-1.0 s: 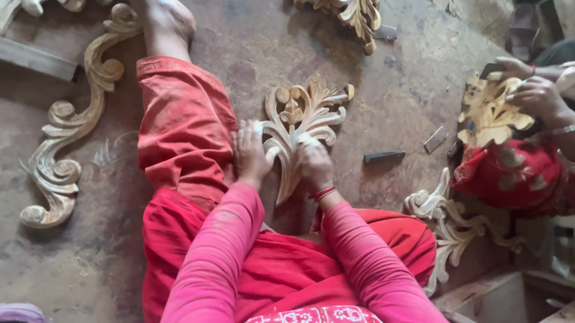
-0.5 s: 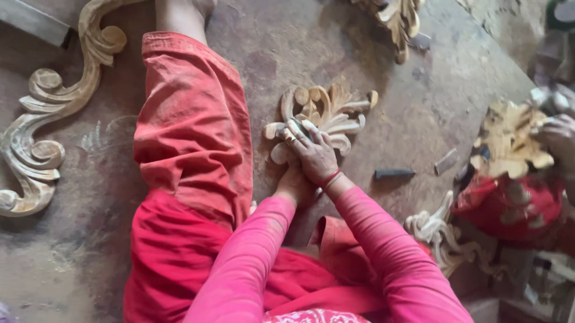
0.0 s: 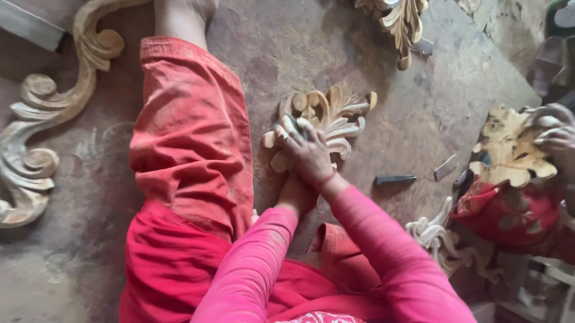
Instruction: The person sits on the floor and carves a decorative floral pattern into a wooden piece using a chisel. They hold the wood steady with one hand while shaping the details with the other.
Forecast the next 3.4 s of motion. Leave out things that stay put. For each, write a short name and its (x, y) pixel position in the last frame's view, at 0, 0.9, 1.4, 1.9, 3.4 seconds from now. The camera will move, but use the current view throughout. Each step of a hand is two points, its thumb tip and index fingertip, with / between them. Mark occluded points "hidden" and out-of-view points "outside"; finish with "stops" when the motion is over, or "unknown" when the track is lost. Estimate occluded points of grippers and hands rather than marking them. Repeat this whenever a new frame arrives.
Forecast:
small piece of sandpaper: (298, 127) (293, 111) (287, 100) (294, 133) (296, 90)
left hand: (314, 184)/(315, 177) (316, 181)/(320, 174) (319, 182)/(321, 179) (317, 181)/(325, 160) (314, 183)/(320, 172)
right hand: (287, 132)/(276, 113) (287, 133)/(278, 112) (288, 130)/(277, 111) (289, 145)/(301, 120) (287, 90)/(302, 88)

